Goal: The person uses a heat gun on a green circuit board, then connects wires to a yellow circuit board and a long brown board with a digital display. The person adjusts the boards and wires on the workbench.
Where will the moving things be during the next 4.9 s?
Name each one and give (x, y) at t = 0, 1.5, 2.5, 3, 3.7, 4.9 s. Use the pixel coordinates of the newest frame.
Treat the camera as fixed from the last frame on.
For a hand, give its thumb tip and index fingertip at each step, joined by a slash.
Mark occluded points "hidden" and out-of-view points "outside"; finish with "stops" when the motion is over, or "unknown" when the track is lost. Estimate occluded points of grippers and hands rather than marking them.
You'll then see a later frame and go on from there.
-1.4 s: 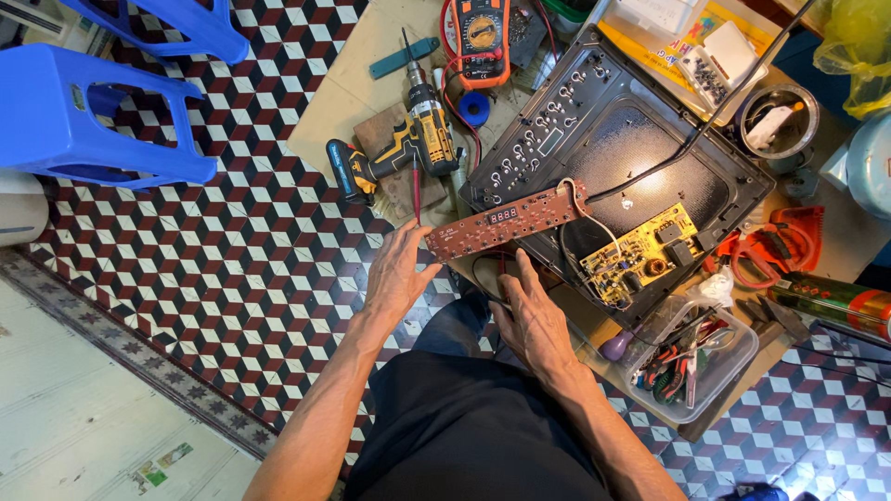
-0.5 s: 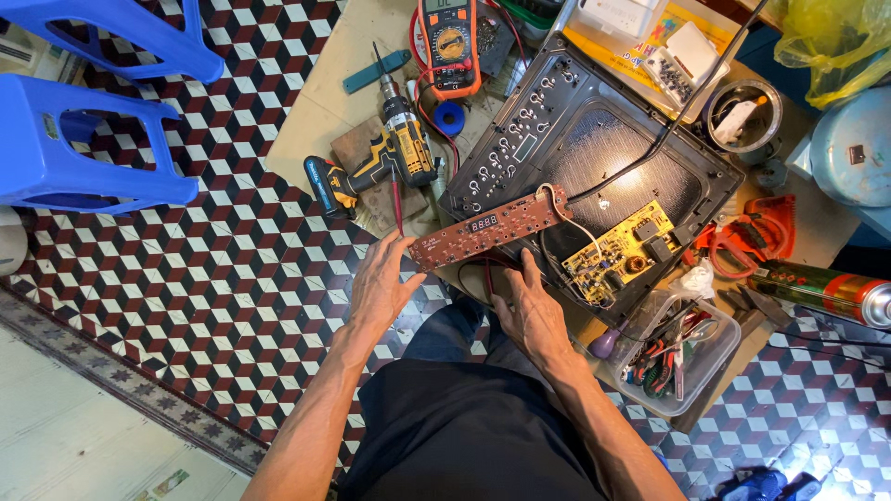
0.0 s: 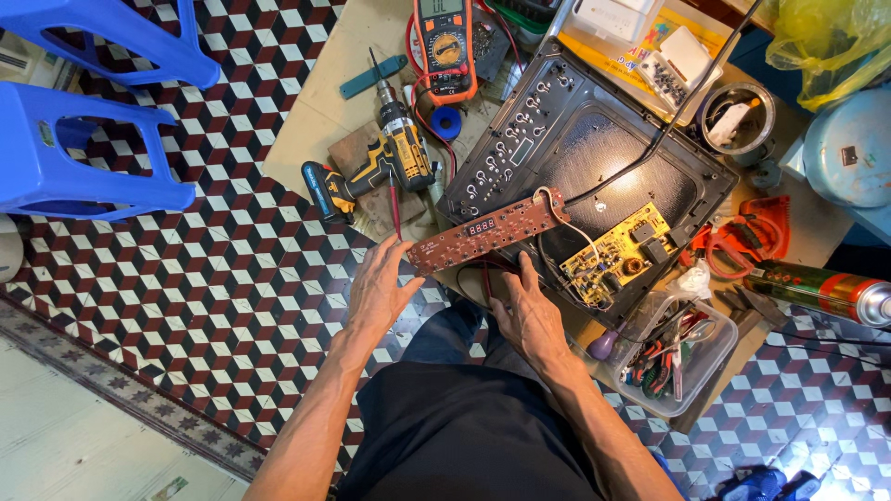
right hand: (495, 303)/(507, 275) (496, 307)/(508, 280) (526, 280)/(535, 259) (534, 273)/(539, 258) (531, 280)/(534, 260) (544, 255)/(548, 239)

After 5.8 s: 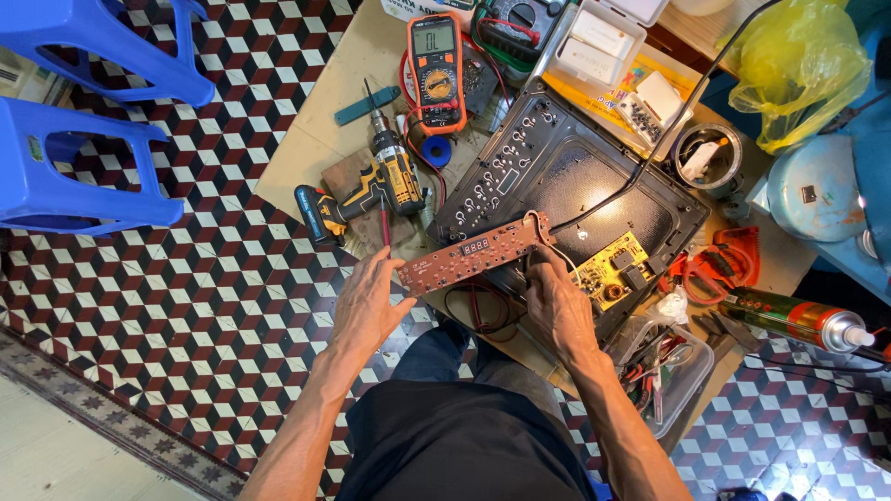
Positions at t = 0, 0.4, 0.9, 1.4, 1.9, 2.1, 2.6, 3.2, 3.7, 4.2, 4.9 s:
right hand: (533, 289)/(534, 278) (530, 293)/(529, 283) (529, 295)/(530, 285) (528, 294)/(530, 284) (537, 268)/(537, 258) (539, 271)/(537, 260) (544, 266)/(539, 253) (540, 274)/(538, 265) (487, 343)/(482, 329) (474, 347)/(472, 332) (502, 337)/(500, 320)

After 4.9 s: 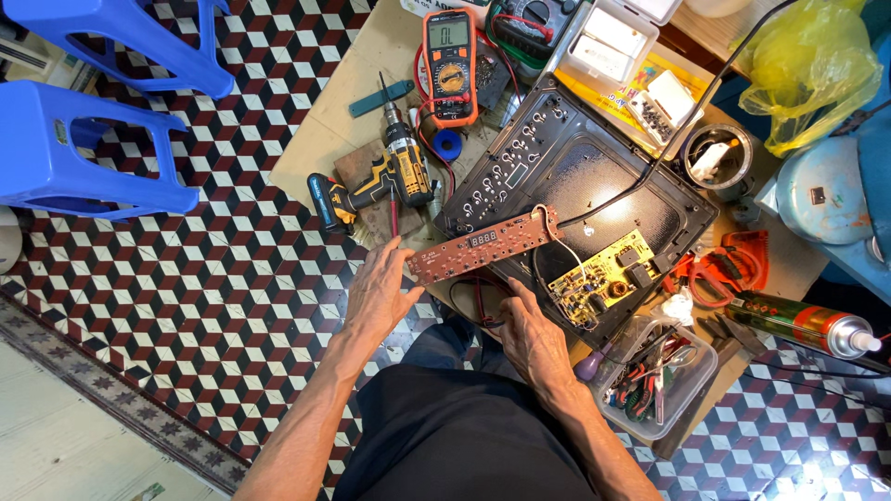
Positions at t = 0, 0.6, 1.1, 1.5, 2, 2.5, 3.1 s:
right hand: (508, 327)/(506, 310) (535, 299)/(534, 279) (533, 289)/(533, 270) (552, 264)/(552, 257) (546, 259)/(545, 238) (548, 266)/(546, 247) (551, 267)/(546, 241)

